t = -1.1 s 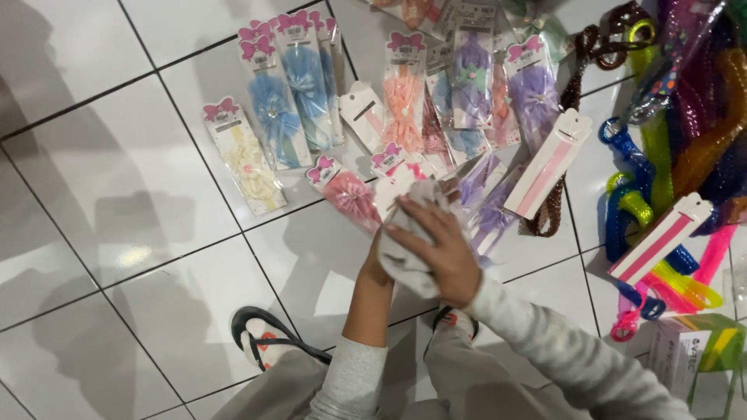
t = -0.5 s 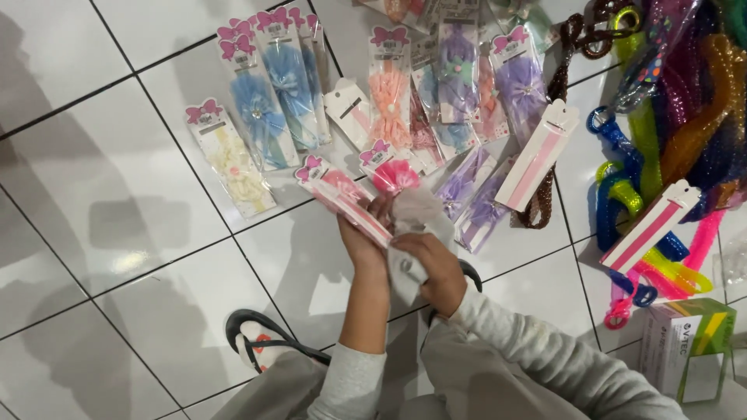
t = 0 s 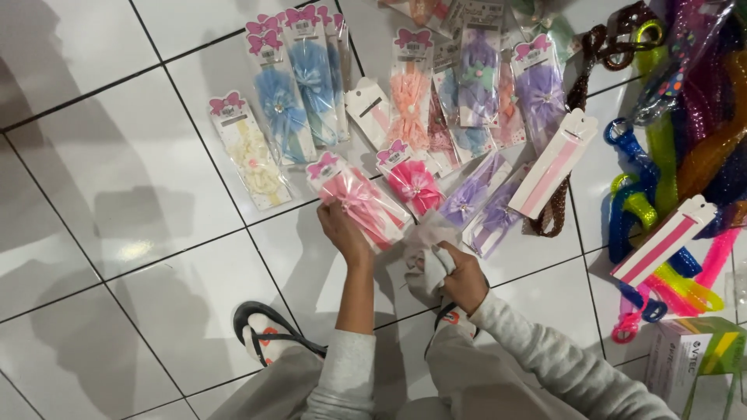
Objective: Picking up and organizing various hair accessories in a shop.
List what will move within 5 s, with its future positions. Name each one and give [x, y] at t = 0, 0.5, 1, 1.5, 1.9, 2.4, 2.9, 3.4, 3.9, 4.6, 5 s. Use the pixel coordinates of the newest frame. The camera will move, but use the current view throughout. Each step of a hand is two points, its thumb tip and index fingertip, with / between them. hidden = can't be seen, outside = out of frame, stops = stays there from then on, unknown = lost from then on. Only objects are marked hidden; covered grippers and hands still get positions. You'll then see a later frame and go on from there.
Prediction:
grey cleaning cloth: [427, 254] [453, 273] [475, 254] [476, 258] [504, 207] [460, 213] [473, 245] [451, 215] [542, 183] [476, 217] [465, 254]
pink bow headband pack: [358, 202] [400, 204] stops
purple bow headband pack: [473, 192] [473, 192] [500, 192] [496, 203] [466, 215] [435, 180] [428, 185] [456, 205] [480, 222] [460, 206] [437, 202]
left hand: [332, 205]/[339, 203] [356, 200]/[320, 202] [463, 214]/[457, 187] [471, 219]/[468, 211] [437, 199]/[446, 193] [409, 195]/[432, 189] [397, 182]/[424, 166] [420, 202]/[452, 185] [462, 225]/[461, 202] [437, 207]/[414, 185] [415, 194]/[387, 169]
right hand: [424, 268]/[429, 254] [464, 266]/[462, 245] [484, 231]/[488, 224] [485, 239]/[485, 230] [490, 207]/[499, 174] [440, 254]/[426, 211] [467, 254]/[475, 229] [439, 253]/[433, 203] [549, 167]/[569, 138] [448, 245]/[458, 211] [441, 278]/[454, 276]

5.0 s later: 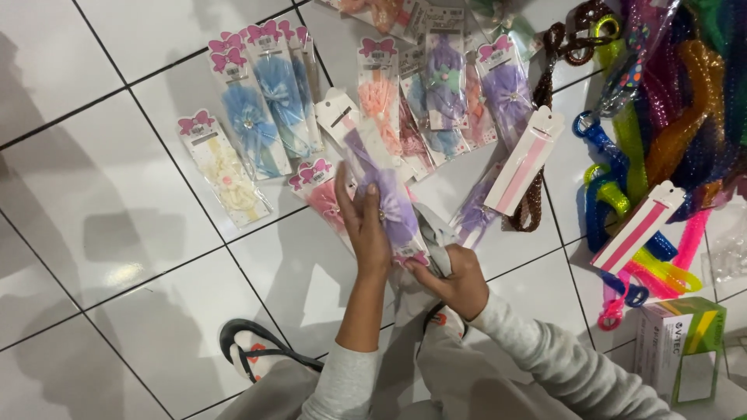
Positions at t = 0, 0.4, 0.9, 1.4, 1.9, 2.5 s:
grey cleaning cloth: [433, 241] [374, 275] [428, 204] [464, 207] [509, 221] [539, 216]
purple bow headband pack: [383, 196] [403, 190] [402, 238] [414, 211] [420, 209] [430, 196]
pale pink headband on white card: [524, 161] [524, 161] [524, 161] [524, 161] [611, 147] [610, 163]
left hand: [371, 189]/[343, 168] [370, 191]/[396, 172] [391, 204]/[411, 176] [396, 216]/[417, 170] [433, 220]/[412, 169] [458, 224]/[431, 174]
right hand: [412, 269]/[425, 265] [396, 296]/[382, 255] [455, 179]/[448, 149] [484, 207]/[471, 186] [567, 205]/[556, 193] [610, 222]/[616, 226]

